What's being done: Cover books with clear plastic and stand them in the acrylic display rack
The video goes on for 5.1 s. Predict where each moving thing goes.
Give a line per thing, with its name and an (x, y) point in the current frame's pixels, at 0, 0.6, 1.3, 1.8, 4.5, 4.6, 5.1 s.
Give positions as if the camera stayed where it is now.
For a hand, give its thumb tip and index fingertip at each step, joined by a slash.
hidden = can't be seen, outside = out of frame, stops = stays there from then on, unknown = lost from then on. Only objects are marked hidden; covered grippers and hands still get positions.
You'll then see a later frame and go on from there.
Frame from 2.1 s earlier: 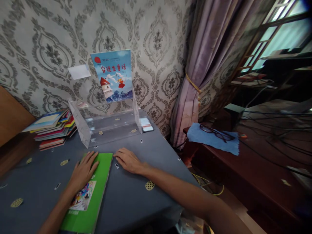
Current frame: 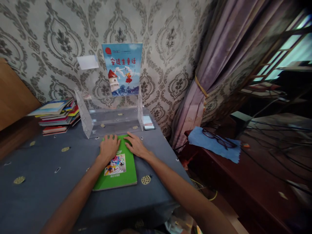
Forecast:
left hand: (119, 140)/(117, 139) (122, 140)/(120, 137) (127, 141)/(129, 137) (126, 140)/(128, 137) unknown
right hand: (126, 143)/(123, 139) (132, 140)/(128, 138) (140, 143)/(136, 143) (122, 187)/(115, 176) (116, 191)/(111, 190) (117, 189)/(112, 187) (129, 159)/(125, 151)

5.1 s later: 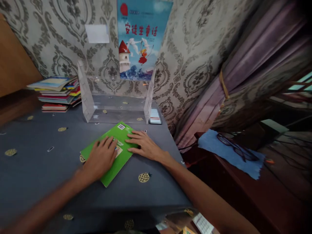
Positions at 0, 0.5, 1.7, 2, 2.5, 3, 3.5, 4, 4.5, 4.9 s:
green Journey to the West book: (109, 151) (115, 147) (116, 143) stops
left hand: (116, 148)/(119, 140) (111, 145)/(120, 140) (123, 132)/(128, 130) stops
right hand: (128, 151)/(125, 142) (126, 169)/(126, 152) (132, 169)/(127, 159) (131, 167)/(129, 162) (131, 163)/(129, 166) (132, 169)/(129, 166) (132, 176)/(127, 166) (139, 149)/(136, 140) (137, 159)/(134, 147) (132, 184)/(126, 169)

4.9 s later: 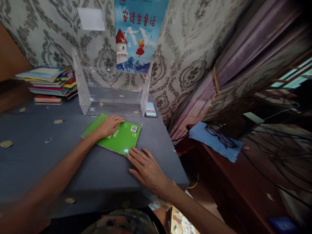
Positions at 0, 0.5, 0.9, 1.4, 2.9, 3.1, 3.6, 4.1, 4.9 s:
green Journey to the West book: (112, 134) (113, 132) (114, 133) (115, 144) (126, 142) (126, 142) (126, 141) (127, 141) (123, 139)
left hand: (120, 124)/(125, 122) (135, 134)/(139, 130) (111, 120)/(114, 118) (97, 139)/(103, 133) (114, 122)/(116, 119) (121, 125)/(125, 121) (143, 169)/(153, 166) (138, 162)/(146, 154) (110, 120)/(115, 121)
right hand: (129, 170)/(124, 157) (131, 167)/(125, 156) (130, 164)/(126, 157) (144, 132)/(139, 130) (136, 122)/(133, 119) (139, 121)/(134, 117) (138, 121)/(134, 117) (141, 143)/(139, 133) (106, 161)/(101, 151)

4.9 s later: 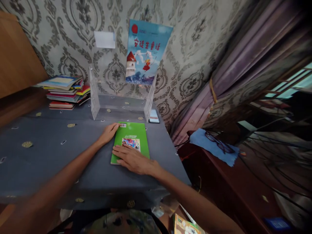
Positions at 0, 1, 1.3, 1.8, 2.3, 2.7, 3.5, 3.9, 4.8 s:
green Journey to the West book: (131, 142) (131, 146) (130, 146) (131, 146) (131, 145) (131, 146) (129, 156) (128, 172) (129, 129)
left hand: (119, 125)/(122, 126) (125, 127)/(126, 123) (124, 128)/(125, 124) (124, 127)/(126, 125) (132, 145)/(136, 137) (132, 147)/(136, 139) (130, 158)/(135, 149) (123, 177)/(133, 165) (111, 117)/(118, 124)
right hand: (116, 162)/(111, 153) (138, 129)/(138, 122) (139, 130)/(139, 123) (140, 141)/(140, 131) (140, 150)/(140, 138) (138, 153)/(138, 141) (136, 190)/(135, 159) (146, 194)/(135, 181) (143, 128)/(141, 129)

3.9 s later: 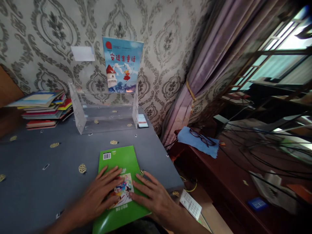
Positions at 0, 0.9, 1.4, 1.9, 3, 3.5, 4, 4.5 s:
green Journey to the West book: (120, 186) (117, 141) (121, 151) stops
left hand: (116, 194)/(125, 177) (96, 132)/(105, 137) (107, 141)/(103, 148) (107, 141)/(110, 135) (120, 140)/(123, 135) (132, 170)/(142, 168) (125, 154)/(131, 149) (115, 138)/(120, 135)
right hand: (141, 206)/(128, 195) (130, 138)/(129, 139) (129, 141)/(131, 142) (104, 142)/(104, 135) (129, 128)/(125, 128) (128, 130)/(125, 129) (126, 133)/(124, 131) (124, 144)/(122, 137)

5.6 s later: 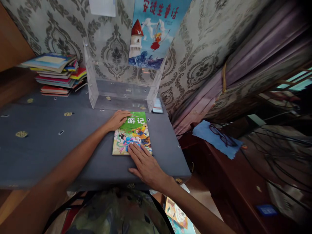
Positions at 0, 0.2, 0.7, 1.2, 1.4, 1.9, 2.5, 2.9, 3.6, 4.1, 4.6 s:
green Journey to the West book: (132, 133) (132, 132) (132, 132) (132, 133) (132, 134) (132, 133) (128, 134) (113, 134) (112, 130) stops
left hand: (127, 118)/(132, 116) (127, 115)/(132, 114) (116, 103)/(127, 106) (119, 104)/(127, 106) (120, 105)/(127, 107) (129, 117)/(130, 113) (126, 117)/(128, 114) (134, 124)/(131, 120) (138, 131)/(136, 126) (139, 127)/(135, 127) (129, 127)/(129, 126)
right hand: (127, 170)/(125, 149) (129, 170)/(126, 148) (112, 142)/(111, 129) (124, 120)/(125, 112) (131, 118)/(132, 112) (136, 122)/(140, 115) (133, 131)/(137, 122) (108, 172)/(110, 149) (154, 118)/(147, 117) (156, 121)/(149, 117) (144, 127)/(139, 125)

